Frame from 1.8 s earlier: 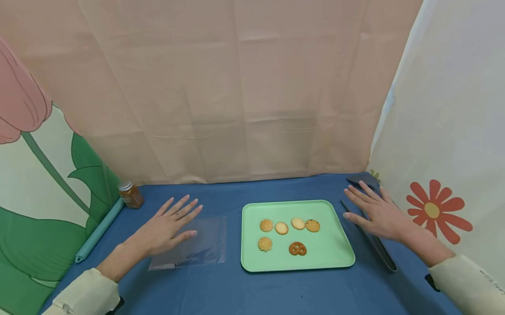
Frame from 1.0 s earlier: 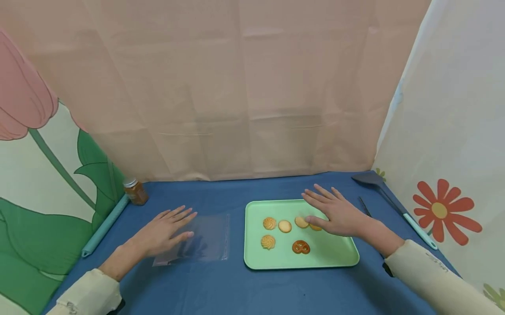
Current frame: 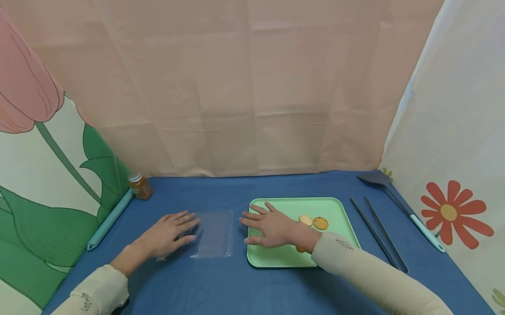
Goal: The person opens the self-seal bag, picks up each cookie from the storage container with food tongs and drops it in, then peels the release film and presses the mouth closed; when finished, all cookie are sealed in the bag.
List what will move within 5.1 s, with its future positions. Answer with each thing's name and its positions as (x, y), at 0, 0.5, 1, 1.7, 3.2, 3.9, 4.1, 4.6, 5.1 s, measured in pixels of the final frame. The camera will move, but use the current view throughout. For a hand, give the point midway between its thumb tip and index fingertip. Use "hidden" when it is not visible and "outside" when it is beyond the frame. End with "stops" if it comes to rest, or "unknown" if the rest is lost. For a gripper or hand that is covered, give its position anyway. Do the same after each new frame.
clear self-seal plastic bag: (202, 236) (202, 236) (202, 236) (202, 236) (205, 233) (203, 225) (203, 224) (201, 226) (201, 228)

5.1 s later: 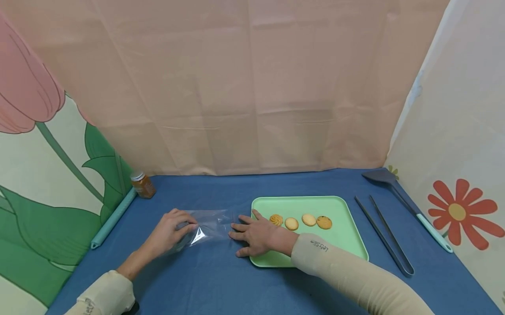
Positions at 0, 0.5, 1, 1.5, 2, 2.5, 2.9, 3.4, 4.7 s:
dark metal food tongs: (386, 234) (386, 234) (386, 234) (386, 234) (386, 234) (386, 234) (386, 234) (385, 232) (390, 208)

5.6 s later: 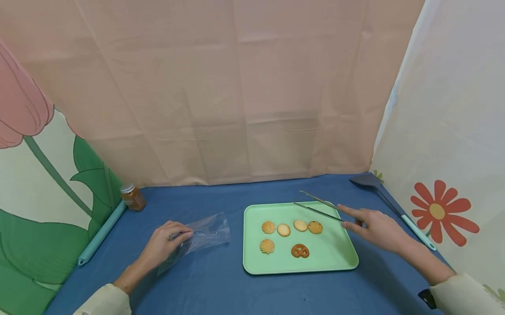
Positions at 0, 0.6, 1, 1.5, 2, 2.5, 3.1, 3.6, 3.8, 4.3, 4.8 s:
dark metal food tongs: (336, 214) (325, 221) (326, 221) (321, 225) (314, 230) (309, 232) (306, 231) (305, 232) (305, 232) (306, 232) (299, 230)
right hand: (336, 217) (324, 224) (326, 225) (322, 228) (314, 233) (309, 234) (305, 234) (306, 233) (305, 233) (306, 233) (300, 231)

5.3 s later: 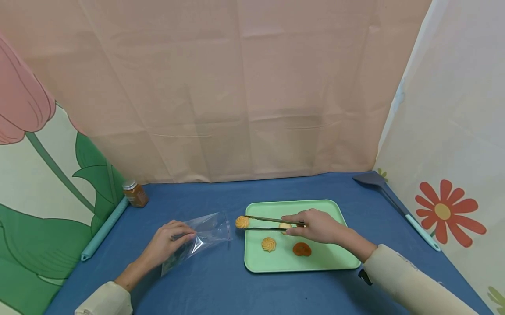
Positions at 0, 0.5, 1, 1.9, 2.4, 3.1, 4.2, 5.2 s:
dark metal food tongs: (280, 225) (264, 228) (251, 231) (237, 235) (231, 236) (225, 234) (229, 231) (293, 230)
round swirl butter cookie: (242, 222) (226, 229) (212, 235) (199, 239) (194, 239) (191, 240) stops
right hand: (281, 227) (262, 229) (249, 233) (234, 237) (229, 237) (221, 236) (226, 232) (294, 233)

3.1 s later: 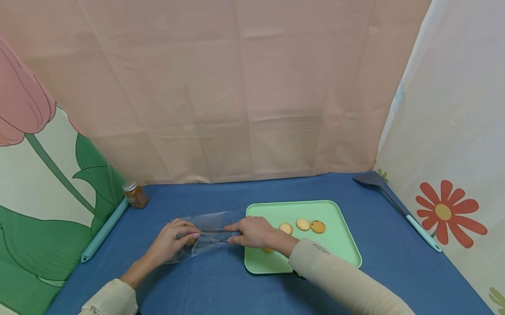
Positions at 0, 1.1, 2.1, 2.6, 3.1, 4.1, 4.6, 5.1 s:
dark metal food tongs: (226, 235) (230, 232) (293, 231) (306, 242) (308, 244) (308, 249) stops
right hand: (222, 237) (227, 233) (294, 234) (307, 244) (309, 246) (308, 251) stops

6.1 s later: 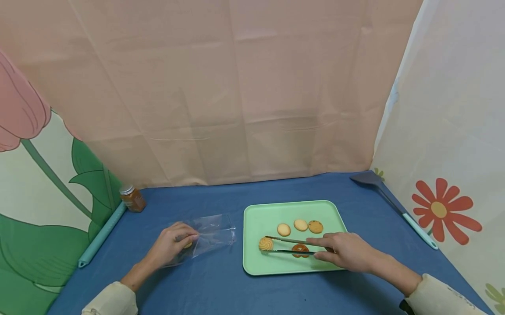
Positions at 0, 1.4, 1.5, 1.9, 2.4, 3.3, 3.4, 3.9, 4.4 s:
dark metal food tongs: (305, 248) (287, 232) (286, 231) (277, 230) (267, 228) (244, 233) (243, 234) (234, 238) (231, 238)
round swirl butter cookie: (266, 244) (249, 229) (246, 228) (239, 228) (230, 227) (208, 236) (206, 237) (199, 239) (197, 239)
right hand: (307, 250) (289, 234) (287, 233) (279, 232) (267, 230) (242, 235) (240, 236) (231, 238) (228, 239)

